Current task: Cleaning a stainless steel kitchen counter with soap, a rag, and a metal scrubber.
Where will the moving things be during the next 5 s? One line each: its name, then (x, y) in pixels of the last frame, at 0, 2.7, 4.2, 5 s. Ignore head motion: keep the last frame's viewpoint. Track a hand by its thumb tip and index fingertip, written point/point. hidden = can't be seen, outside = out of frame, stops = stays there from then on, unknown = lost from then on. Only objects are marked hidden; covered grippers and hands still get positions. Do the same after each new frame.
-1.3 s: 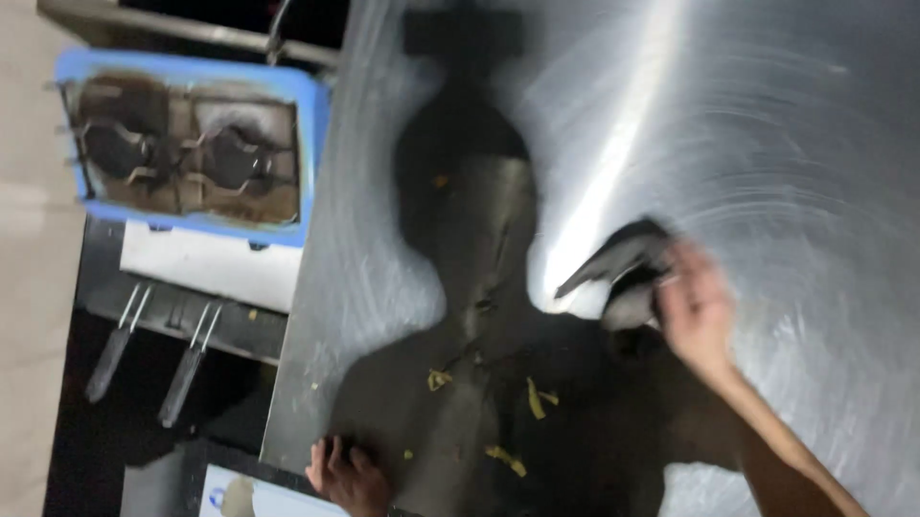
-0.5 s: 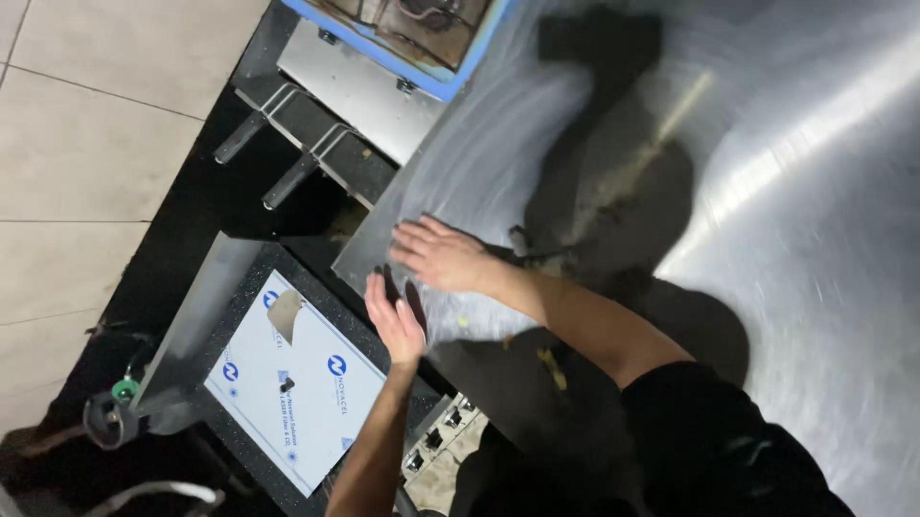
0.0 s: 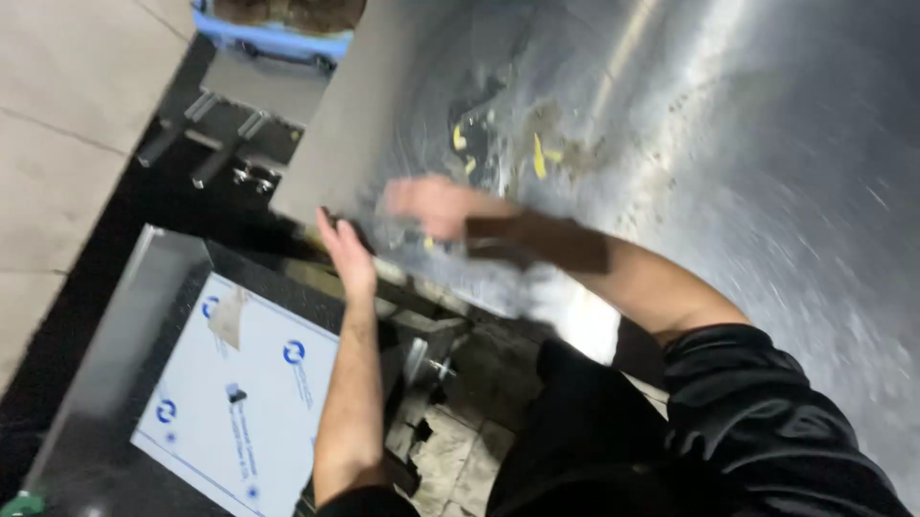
dark grey rag: (417, 227) (566, 181) outside outside
left hand: (349, 231)/(330, 215) outside outside outside
right hand: (432, 241)/(399, 213) (586, 198)/(565, 176) outside outside

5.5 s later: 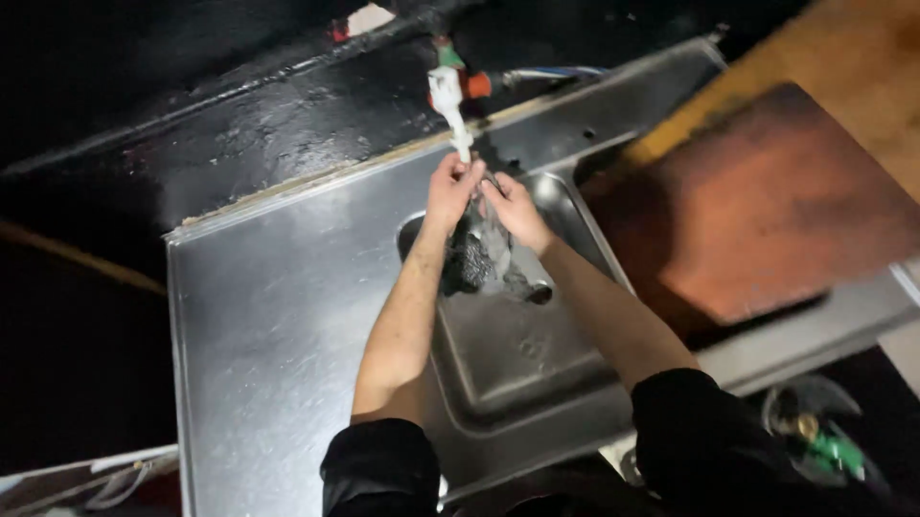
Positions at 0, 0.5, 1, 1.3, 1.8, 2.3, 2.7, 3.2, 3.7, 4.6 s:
dark grey rag: (492, 237) (497, 279) (495, 269) (482, 232) (482, 229) (481, 226) (492, 225) (491, 210) (448, 216) (469, 196)
left hand: (484, 175)/(480, 166) (452, 196)/(461, 192) (456, 187)/(457, 177) (450, 196)/(448, 187) (428, 188)/(418, 178) (431, 181)/(423, 172) (484, 191)/(466, 189) (456, 186)/(449, 182) (403, 180)/(410, 177) (489, 217)/(474, 206)
right hand: (481, 188)/(483, 190) (460, 197)/(460, 202) (460, 179)/(457, 182) (478, 203)/(474, 191) (475, 203)/(476, 191) (474, 190)/(474, 188) (471, 160)/(474, 164) (467, 163)/(468, 162) (464, 254)/(454, 228) (476, 171)/(469, 152)

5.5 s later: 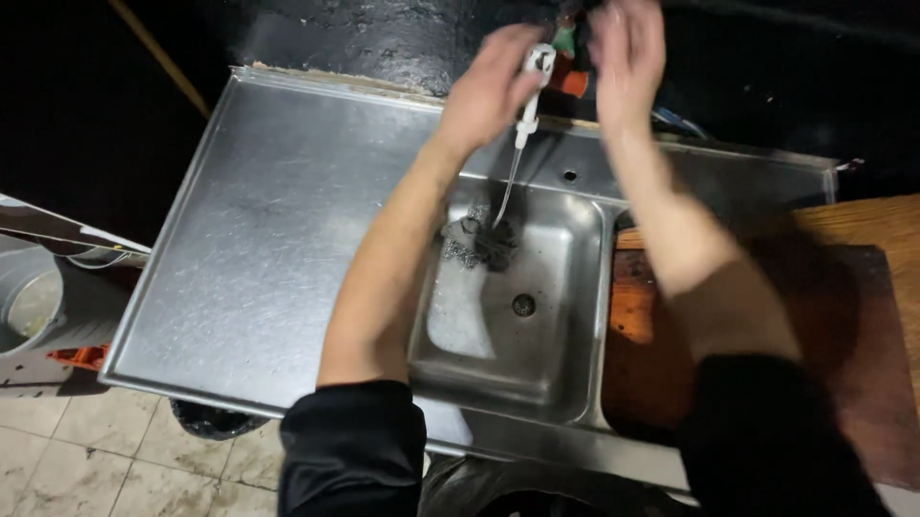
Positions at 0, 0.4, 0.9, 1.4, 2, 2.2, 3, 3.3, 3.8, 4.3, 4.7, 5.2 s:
dark grey rag: (486, 234) (486, 234) (486, 234) (502, 245) (512, 207) (509, 222) (476, 187) (497, 198) (510, 217) (513, 220) (509, 209) (517, 207)
left hand: (530, 74)/(526, 44) (568, 67)/(540, 48) (570, 44)/(539, 41) (499, 248)/(497, 234) (511, 185)/(513, 181) (502, 191)/(503, 184) (458, 148)/(452, 153) (503, 222)/(487, 168) (505, 200)/(525, 206) (507, 227)/(526, 182) (518, 222)/(514, 219) (506, 207)/(509, 186)
right hand: (588, 45)/(584, 39) (553, 209)/(554, 205) (526, 232)/(531, 227) (513, 243)/(515, 230) (516, 211)/(523, 194) (528, 194)/(534, 182) (486, 224)/(492, 210) (509, 210)/(504, 188) (523, 231)/(543, 177) (511, 231)/(511, 200) (515, 204)/(514, 198) (519, 219)/(511, 198)

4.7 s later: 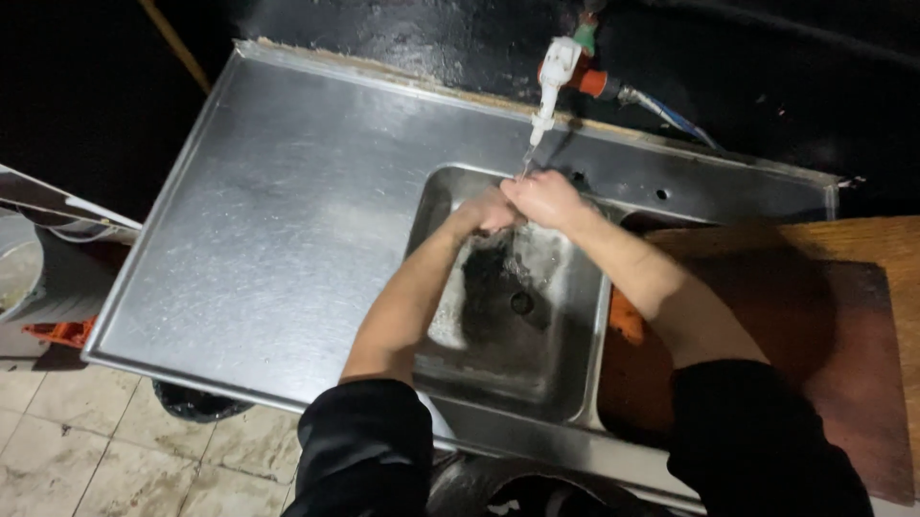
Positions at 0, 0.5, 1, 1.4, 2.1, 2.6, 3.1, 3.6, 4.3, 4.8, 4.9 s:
dark grey rag: (515, 205) (524, 204) (513, 208) (512, 195) (515, 207) (524, 198) (515, 204) (524, 178) (526, 203) (520, 194) (519, 200)
left hand: (521, 219)/(517, 216) (511, 203)/(515, 182) (531, 228)/(519, 231) (525, 214)/(513, 206) (529, 217)/(522, 219) (512, 196)/(528, 166) (531, 220)/(528, 221) (521, 194)/(511, 145) (515, 181)/(537, 162) (535, 210)/(532, 210) (538, 213)/(532, 213)
right hand: (520, 201)/(519, 194) (523, 217)/(516, 194) (513, 203)/(514, 198) (519, 192)/(519, 186) (511, 199)/(514, 192) (526, 208)/(525, 191) (516, 184)/(517, 180) (532, 156)/(536, 155) (520, 221)/(529, 219) (518, 182)/(527, 180) (515, 187)/(525, 184)

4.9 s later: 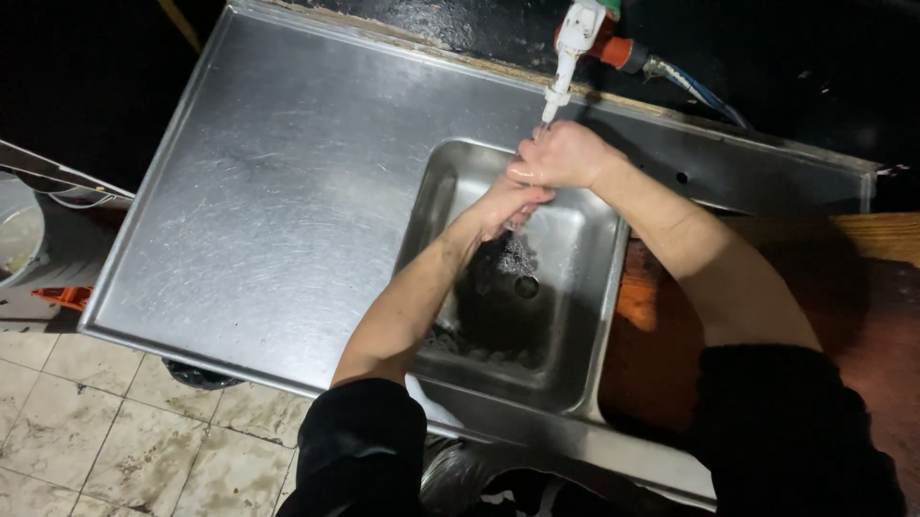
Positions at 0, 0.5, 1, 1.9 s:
dark grey rag: (529, 181) (527, 200) (518, 172) (494, 270)
left hand: (549, 195)/(543, 194) (511, 221)/(520, 180) (517, 186)/(509, 166) (508, 281)/(503, 277)
right hand: (525, 166)/(537, 164) (527, 226)/(530, 200) (526, 183)/(528, 165) (478, 244)/(483, 250)

